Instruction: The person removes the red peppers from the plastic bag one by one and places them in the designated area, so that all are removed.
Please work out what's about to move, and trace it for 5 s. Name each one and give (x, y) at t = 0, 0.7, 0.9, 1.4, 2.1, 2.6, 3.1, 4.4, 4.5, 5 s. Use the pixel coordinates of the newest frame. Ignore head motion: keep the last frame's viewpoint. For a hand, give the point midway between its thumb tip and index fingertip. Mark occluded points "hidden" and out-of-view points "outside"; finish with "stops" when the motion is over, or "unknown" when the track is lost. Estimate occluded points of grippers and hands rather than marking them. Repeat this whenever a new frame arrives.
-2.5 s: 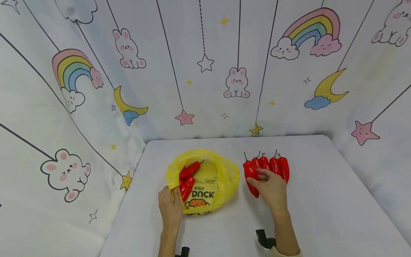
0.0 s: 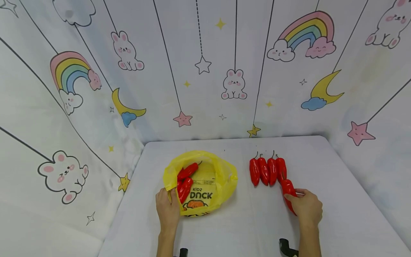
right hand: (294, 194) (295, 193) (297, 192) (287, 173) (256, 166) (235, 163) (221, 163) (194, 165) (193, 165) (189, 168)

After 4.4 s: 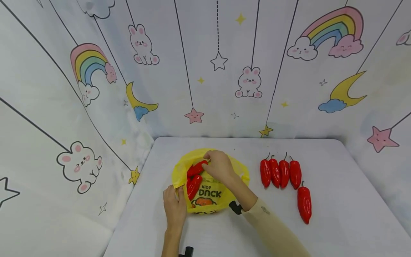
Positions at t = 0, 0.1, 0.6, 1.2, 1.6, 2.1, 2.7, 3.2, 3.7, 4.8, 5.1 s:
red pepper: (198, 168) (198, 168) (195, 170) (196, 170) (197, 172) (198, 172) (200, 173) (204, 175) (205, 172) (208, 156) (212, 156)
right hand: (205, 162) (203, 163) (199, 166) (201, 166) (203, 168) (205, 170) (208, 173) (211, 174) (208, 173) (211, 165) (214, 165)

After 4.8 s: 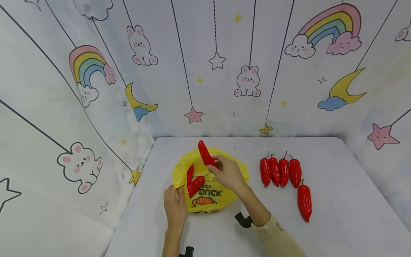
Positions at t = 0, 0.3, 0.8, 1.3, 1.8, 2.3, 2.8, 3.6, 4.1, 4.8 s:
red pepper: (207, 156) (211, 156) (218, 156) (224, 156) (230, 157) (235, 160) (243, 159) (260, 169) (268, 178) (283, 188)
right hand: (210, 164) (213, 164) (220, 164) (226, 164) (231, 165) (236, 167) (246, 167) (261, 175) (269, 184) (285, 193)

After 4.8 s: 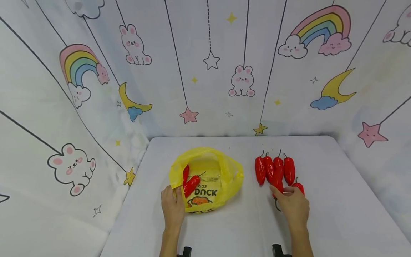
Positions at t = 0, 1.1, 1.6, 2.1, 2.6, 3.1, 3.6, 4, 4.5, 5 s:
red pepper: (277, 186) (285, 190) (285, 191) (287, 191) (280, 190) stops
right hand: (280, 191) (288, 199) (290, 201) (294, 200) (280, 184) (248, 171) (228, 166) (219, 161) (209, 160) (201, 161)

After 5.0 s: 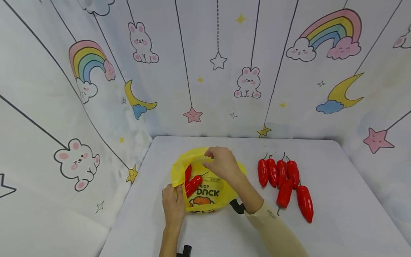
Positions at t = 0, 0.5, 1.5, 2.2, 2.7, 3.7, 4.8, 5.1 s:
red pepper: (193, 185) (193, 185) (192, 188) (193, 187) (195, 184) (200, 181) (211, 168) (215, 164)
right hand: (205, 161) (197, 171) (196, 183) (199, 189) (202, 186) (208, 184) (216, 173) (219, 172)

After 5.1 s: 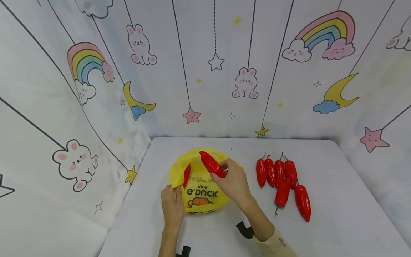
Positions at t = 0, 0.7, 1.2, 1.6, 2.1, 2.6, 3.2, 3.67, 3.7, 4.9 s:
red pepper: (213, 164) (227, 163) (241, 164) (251, 166) (260, 173) (266, 182) (272, 187) (275, 189) (275, 189) hidden
right hand: (217, 172) (231, 171) (245, 171) (255, 172) (265, 180) (270, 188) (275, 194) (278, 196) (278, 196) (271, 182)

